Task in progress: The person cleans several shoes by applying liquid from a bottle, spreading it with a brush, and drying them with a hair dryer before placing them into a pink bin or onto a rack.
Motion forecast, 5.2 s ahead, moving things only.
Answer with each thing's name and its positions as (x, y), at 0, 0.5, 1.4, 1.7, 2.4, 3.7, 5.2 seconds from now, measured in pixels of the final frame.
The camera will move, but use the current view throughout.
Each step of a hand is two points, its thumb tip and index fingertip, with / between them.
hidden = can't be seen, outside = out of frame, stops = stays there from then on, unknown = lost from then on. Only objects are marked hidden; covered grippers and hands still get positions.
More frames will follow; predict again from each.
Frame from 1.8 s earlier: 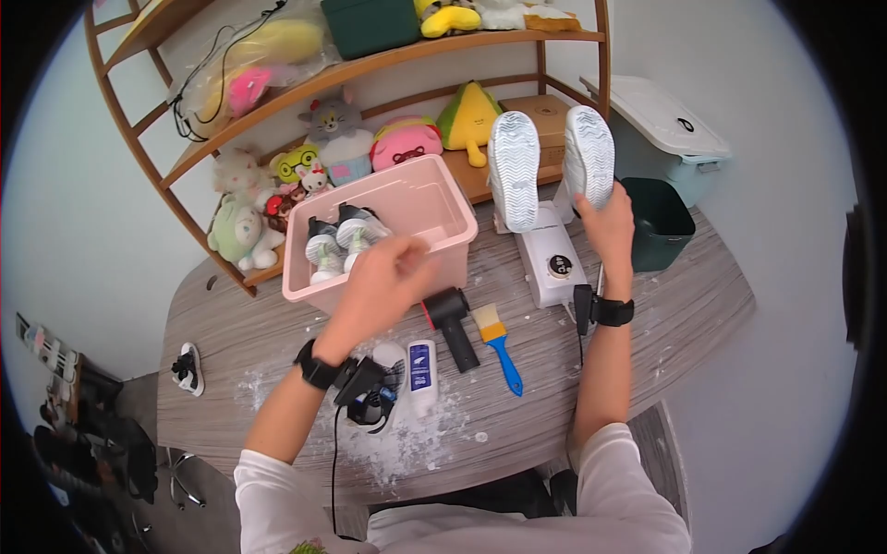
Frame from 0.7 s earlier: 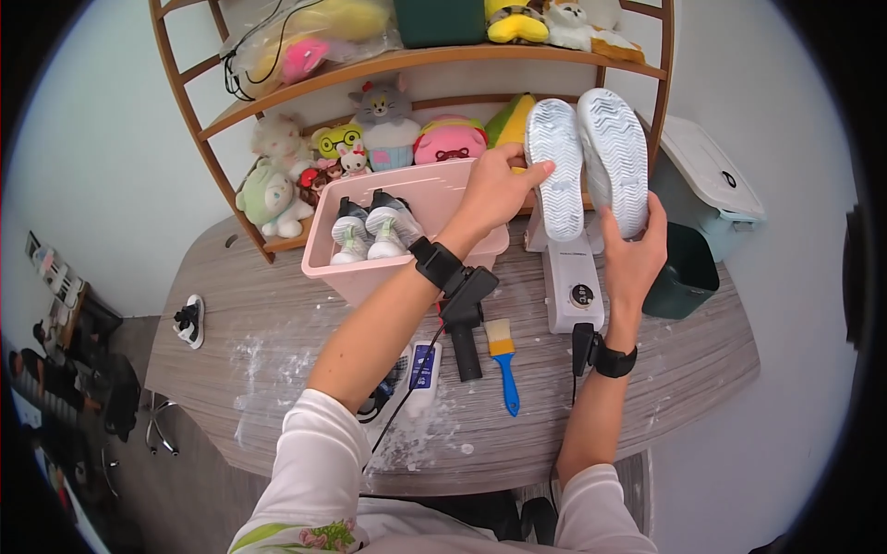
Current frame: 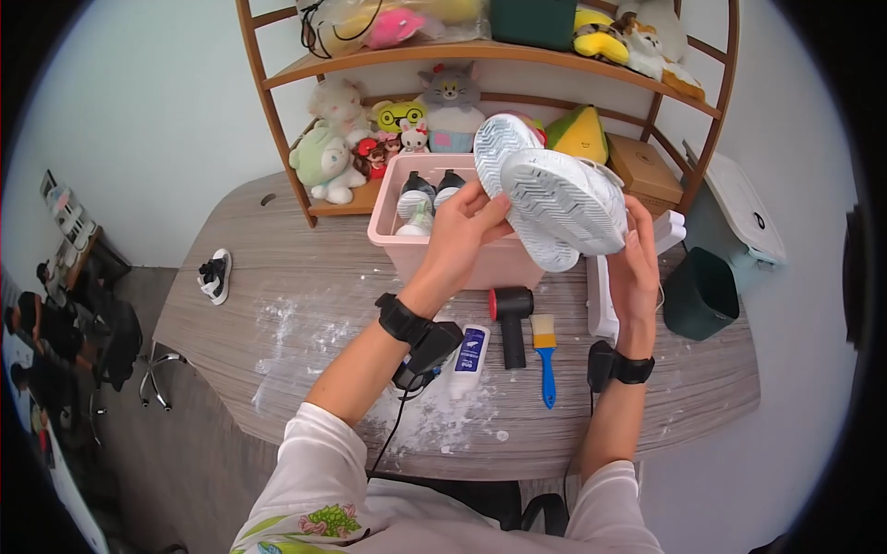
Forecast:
white sneaker: (565, 201) (513, 228) (497, 233) (477, 214) (495, 202) (494, 214) (494, 214)
white sneaker: (516, 187) (472, 250) (445, 257) (457, 242) (547, 204) hidden (531, 220)
small black-and-white strap sneaker: (428, 359) (428, 359) (428, 359) (428, 359) (428, 359) (428, 359) (392, 358)
small black-and-white strap sneaker: (215, 276) (215, 276) (215, 276) (215, 276) (215, 276) (215, 276) (237, 270)
left hand: (509, 195)/(513, 180) (452, 245)/(463, 228) (416, 266)/(427, 244) (394, 280)/(407, 276) (375, 286)/(383, 290) (378, 288)/(387, 291) (237, 282)/(229, 269)
right hand: (632, 232)/(620, 196) (586, 260)/(573, 232) (555, 242)/(518, 222) (543, 184)/(541, 204) (478, 176)/(515, 165) (464, 211)/(492, 185) (406, 374)/(421, 373)

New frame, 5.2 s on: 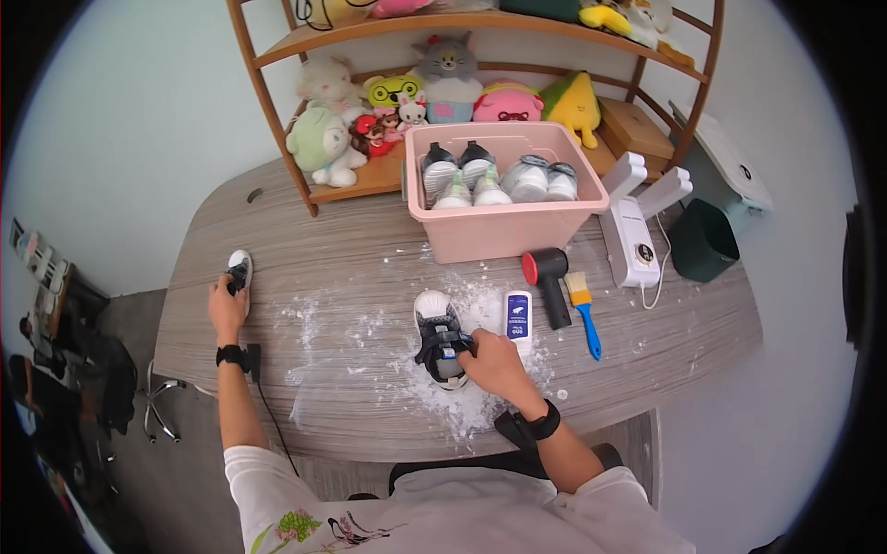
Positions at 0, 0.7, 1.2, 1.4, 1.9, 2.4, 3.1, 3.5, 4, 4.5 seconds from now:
small black-and-white strap sneaker: (441, 339) (602, 289) (647, 286) (647, 283) (686, 218) (661, 127) (641, 133) (640, 133) (631, 136) (631, 150)
small black-and-white strap sneaker: (238, 277) (436, 308) (450, 311) stops
left hand: (242, 290)/(230, 277) (436, 345)/(435, 299) (413, 269)/(422, 272) (406, 269)/(415, 270) (403, 272)/(411, 272) (404, 273)/(411, 274) stops
right hand: (464, 353)/(476, 348) (597, 327)/(607, 290) (650, 322)/(634, 292) (659, 324)/(634, 283) (702, 233)/(696, 220) (666, 122)/(680, 121) (643, 127)/(660, 117) (636, 145)/(656, 130) (630, 151)/(652, 139) (623, 180)/(648, 174)

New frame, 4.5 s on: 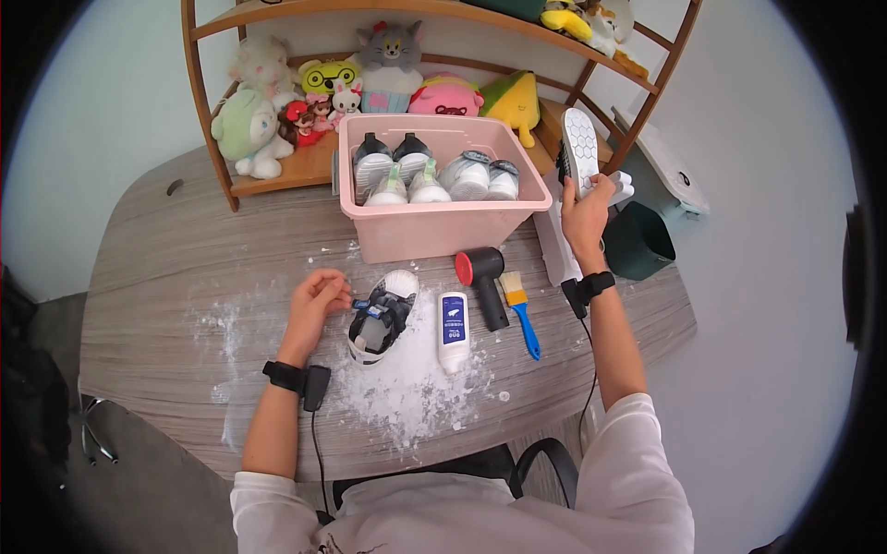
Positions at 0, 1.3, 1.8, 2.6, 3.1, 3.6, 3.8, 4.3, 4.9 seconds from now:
small black-and-white strap sneaker: (383, 316) (383, 316) (383, 316) (387, 307) (389, 296) stops
blue-handled paintbrush: (523, 313) (523, 313) (525, 314) (497, 296) (407, 363) (447, 320) (404, 359) (402, 366) (459, 299)
left hand: (338, 280)/(344, 278) (358, 303)/(359, 288) (356, 297)/(359, 286) (382, 349)/(366, 292) (361, 317)/(360, 294) (360, 310)/(361, 292) stops
right hand: (567, 181)/(593, 177) (528, 299)/(540, 292) (523, 322)/(534, 296) (490, 312)/(491, 285) (404, 371)/(394, 353) (441, 328)/(442, 311) (401, 367)/(396, 347) (398, 371)/(394, 353) (455, 310)/(457, 292)

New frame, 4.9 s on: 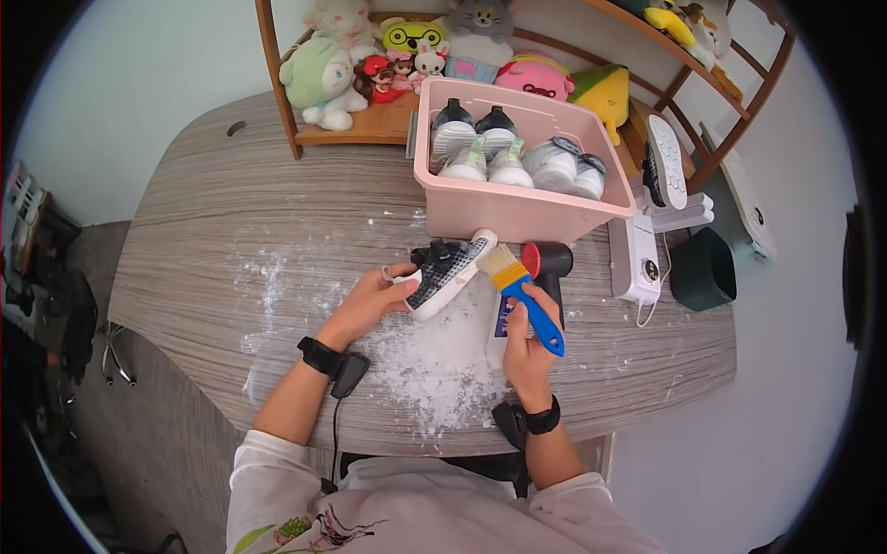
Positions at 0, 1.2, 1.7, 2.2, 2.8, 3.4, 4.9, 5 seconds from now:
small black-and-white strap sneaker: (445, 273) (440, 281) (435, 274) (430, 275) (424, 291) stops
blue-handled paintbrush: (523, 295) (539, 288) (537, 289) (524, 303) (527, 311) (508, 295) (521, 322) (522, 314)
left hand: (413, 281)/(420, 268) (403, 302)/(410, 266) (401, 304)/(405, 264) (399, 302)/(407, 258) (382, 304)/(403, 260) stops
right hand: (516, 306)/(523, 288) (535, 296)/(540, 277) (535, 295)/(537, 279) (525, 304)/(520, 293) (530, 304)/(523, 302) (511, 294)/(504, 291) (512, 309)/(515, 310) (513, 305)/(516, 303)

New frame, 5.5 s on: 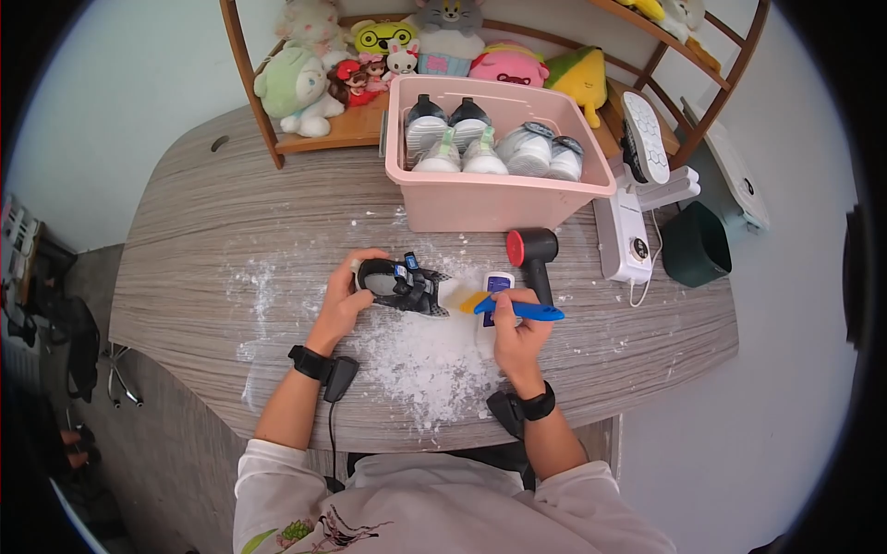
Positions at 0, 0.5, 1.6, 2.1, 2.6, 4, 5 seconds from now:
small black-and-white strap sneaker: (409, 287) (408, 285) (392, 340) (391, 328) (384, 312) (398, 292) (396, 293)
blue-handled paintbrush: (506, 306) (510, 297) (495, 304) (482, 302) (488, 316) (571, 300) (565, 300)
left hand: (368, 297)/(385, 257) (379, 284)/(385, 254) (387, 298)/(395, 279) (382, 285)/(384, 268) (368, 271)/(366, 259) (361, 271)/(360, 258) (386, 319)/(372, 257)
right hand: (497, 295)/(497, 297) (511, 284)/(506, 291) (504, 294)/(500, 293) (490, 292)/(483, 300) (499, 295)/(488, 312) (574, 322)/(569, 303) (501, 319)/(528, 289)

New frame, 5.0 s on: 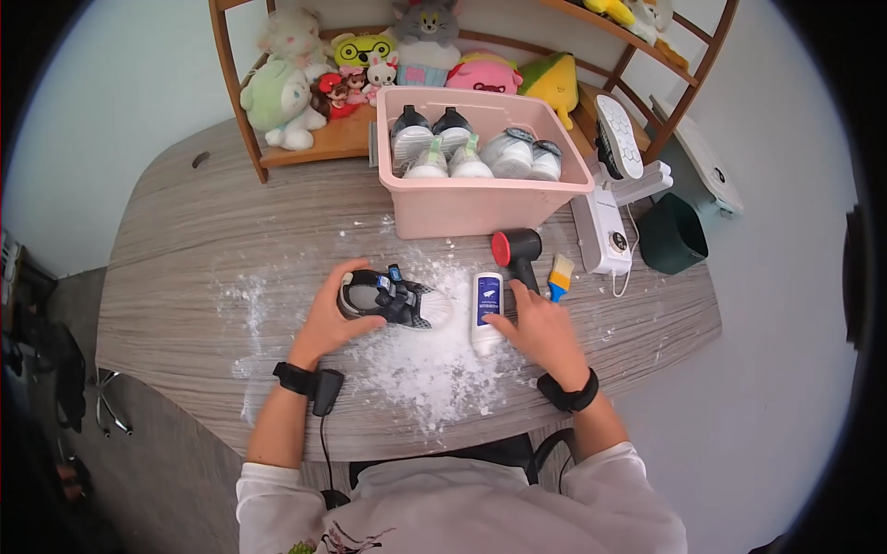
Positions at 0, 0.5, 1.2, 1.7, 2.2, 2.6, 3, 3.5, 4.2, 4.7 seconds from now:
white bottle with blue label: (486, 310) (480, 296) (451, 267) (448, 281) (451, 281) (456, 276) (471, 269) (476, 266) (479, 260) (495, 267)
right hand: (495, 316)/(518, 286) (478, 310)/(496, 270) (430, 292)/(439, 274) (427, 296)/(433, 277) (428, 301)/(430, 284) (432, 294)/(432, 279) (446, 288)/(449, 282) (451, 287)/(456, 280) (456, 283)/(459, 277) (465, 284)/(467, 275)

